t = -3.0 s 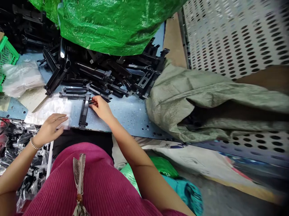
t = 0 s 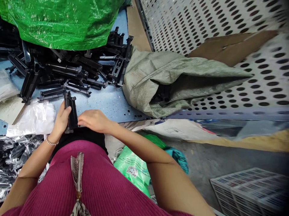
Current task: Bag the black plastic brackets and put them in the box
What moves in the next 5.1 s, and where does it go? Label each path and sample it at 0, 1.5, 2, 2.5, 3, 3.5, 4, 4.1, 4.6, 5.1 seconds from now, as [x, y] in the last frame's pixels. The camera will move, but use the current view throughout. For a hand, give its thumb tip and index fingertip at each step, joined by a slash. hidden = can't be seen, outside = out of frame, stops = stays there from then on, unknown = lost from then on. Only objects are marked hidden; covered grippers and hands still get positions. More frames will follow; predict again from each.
black plastic bracket: [71, 112] [104, 111] stops
black plastic bracket: [78, 88] [78, 113] [81, 115] [87, 120] stops
black plastic bracket: [94, 83] [91, 83] [82, 105] [68, 111] [76, 116] [78, 120] stops
black plastic bracket: hidden [67, 71] [67, 71] [67, 71] [72, 85] [70, 106] [60, 105] [63, 109] [77, 119] [68, 117]
black plastic bracket: [52, 94] [52, 94] [52, 94] [52, 94] [52, 94] [52, 94] [52, 94] [52, 94] [51, 97] [51, 110]
right hand: [76, 122]/[78, 120] [96, 88]/[94, 87] [91, 116]/[88, 114] [75, 118]/[80, 120] [77, 90]/[79, 90] [77, 96]/[80, 98] [71, 123]/[74, 127] [76, 121]/[77, 124] [65, 91]/[61, 89] [63, 101]/[66, 101]

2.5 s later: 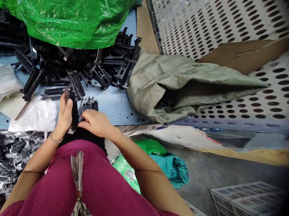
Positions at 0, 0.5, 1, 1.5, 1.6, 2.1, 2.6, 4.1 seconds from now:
black plastic bracket: [71, 110] [78, 115] [81, 119] stops
black plastic bracket: [76, 83] [76, 84] [73, 105] [64, 103] [67, 107] [79, 117] [71, 116] [71, 116]
black plastic bracket: [54, 93] [54, 93] [54, 93] [54, 93] [54, 93] [54, 95] [49, 108] [55, 116]
left hand: [72, 100]/[71, 92] [70, 107]/[67, 104] [78, 103]/[72, 89] [66, 100]/[63, 87] [70, 104]/[65, 93] [76, 109]/[74, 107] [59, 101]/[64, 101] [47, 120]/[49, 122]
right hand: [77, 117]/[82, 120] [80, 89]/[83, 89] [81, 95]/[83, 97] [73, 122]/[76, 126] [78, 120]/[79, 123] [68, 89]/[64, 87] [66, 99]/[70, 99] [69, 121]/[68, 117]

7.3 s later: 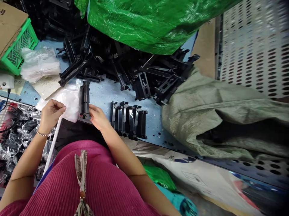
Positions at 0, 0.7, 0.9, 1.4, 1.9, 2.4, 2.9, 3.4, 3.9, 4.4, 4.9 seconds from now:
black plastic bracket: [131, 121] [131, 121] [131, 121] [131, 121] [131, 121] [131, 121] [131, 121] [131, 121] [131, 121] [131, 121] [120, 116]
black plastic bracket: [118, 118] [118, 118] [118, 118] [119, 116] [108, 115] [93, 99] [90, 100] [86, 116] [89, 108] [68, 124] hidden
black plastic bracket: [84, 100] [80, 120] [80, 112] [25, 140] hidden hidden hidden hidden hidden hidden hidden
small clear plastic bag: [69, 107] [68, 108] [76, 108] [27, 140] hidden hidden hidden hidden hidden hidden hidden
small clear plastic bag: hidden hidden hidden hidden hidden [72, 106] [69, 106] [77, 108] [82, 102] [64, 119] hidden
left hand: [68, 108]/[62, 106] [61, 109]/[65, 99] [71, 125]/[81, 115] [25, 136]/[24, 138] [50, 115]/[47, 117] [72, 105]/[68, 105] [63, 108]/[68, 107] [72, 124]/[83, 114] [71, 125]/[81, 119] [55, 141]/[66, 136] [35, 125]/[27, 133]
right hand: [83, 107]/[83, 108] [84, 125]/[81, 127] [80, 120]/[78, 122] [116, 121]/[118, 120] [112, 125]/[113, 115] [93, 108]/[90, 107] [90, 110]/[88, 110] [85, 120]/[83, 121] [87, 117]/[84, 118] [91, 128]/[86, 123] [122, 123]/[124, 115]

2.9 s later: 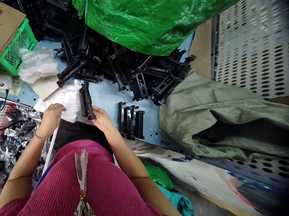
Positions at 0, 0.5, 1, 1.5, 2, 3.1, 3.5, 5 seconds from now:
black plastic bracket: [127, 120] [127, 120] [127, 120] [127, 120] [117, 117] [96, 115] [84, 114] [22, 139]
black plastic bracket: [87, 102] [82, 118] [86, 109] [62, 124] hidden hidden hidden hidden
small clear plastic bag: [68, 107] [75, 109] [80, 103] [63, 120] hidden hidden hidden hidden
small clear plastic bag: hidden hidden hidden hidden hidden [68, 106] [67, 104] [24, 139]
left hand: [61, 110]/[67, 108] [71, 125]/[81, 115] [69, 126]/[79, 120] [54, 142]/[65, 137] [34, 127]/[26, 134] [60, 107]/[61, 106] [61, 103]/[63, 98] [25, 141]/[24, 141]
right hand: [88, 111]/[86, 111] [84, 121]/[81, 122] [85, 118]/[82, 119] [89, 129]/[84, 124] [120, 124]/[122, 116] unknown

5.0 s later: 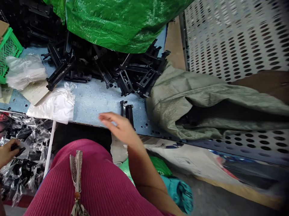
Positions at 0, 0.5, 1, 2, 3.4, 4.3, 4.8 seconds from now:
black plastic bracket: [128, 113] [121, 117] [87, 109] [69, 112] hidden hidden hidden
black plastic bracket: [16, 148] [21, 132] hidden hidden hidden hidden hidden
black plastic bracket: hidden hidden hidden hidden [93, 101] [94, 111] [106, 105]
black plastic bracket: hidden hidden hidden hidden [90, 81] [90, 79] [91, 103]
small clear plastic bag: [18, 148] [22, 132] hidden hidden hidden hidden hidden
left hand: [20, 149]/[19, 149] [28, 132]/[23, 138] [64, 108]/[63, 110] [68, 126]/[76, 114] [98, 101]/[92, 96] [89, 111]/[84, 104] [91, 94]/[92, 87]
right hand: [104, 121]/[99, 117] [122, 123]/[120, 120] [85, 116]/[81, 113] [72, 117]/[72, 119] [95, 119]/[95, 114] [92, 85]/[93, 80] [102, 95]/[97, 102]

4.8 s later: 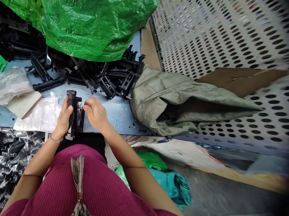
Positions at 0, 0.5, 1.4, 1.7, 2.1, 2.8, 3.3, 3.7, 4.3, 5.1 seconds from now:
black plastic bracket: [72, 114] [72, 113] [78, 117] [78, 117] [78, 117] [78, 117] [78, 117] [78, 117] hidden hidden
black plastic bracket: [107, 88] [107, 88] [85, 114] [73, 111] [68, 112] [73, 115] [78, 118] [83, 121] stops
black plastic bracket: hidden [102, 73] [102, 73] [102, 73] [102, 74] [87, 109] [77, 110] [70, 118] [72, 119] [76, 120]
black plastic bracket: hidden hidden hidden hidden hidden [94, 70] [94, 70] [86, 88] [81, 107] [66, 118]
left hand: [73, 105]/[75, 96] [71, 104]/[71, 95] [90, 111]/[87, 98] [78, 99]/[78, 95] [68, 103]/[63, 98] [94, 104]/[92, 103] [79, 99]/[79, 102] [68, 107]/[66, 102] [81, 101]/[85, 96] [68, 111]/[69, 107]
right hand: [83, 104]/[82, 110] [77, 123]/[81, 128] [93, 103]/[96, 108] [82, 123]/[85, 123] [96, 82]/[100, 76] [94, 106]/[95, 108] [78, 125]/[80, 126] [87, 91]/[92, 85] [90, 108]/[85, 113] [91, 116]/[90, 118]

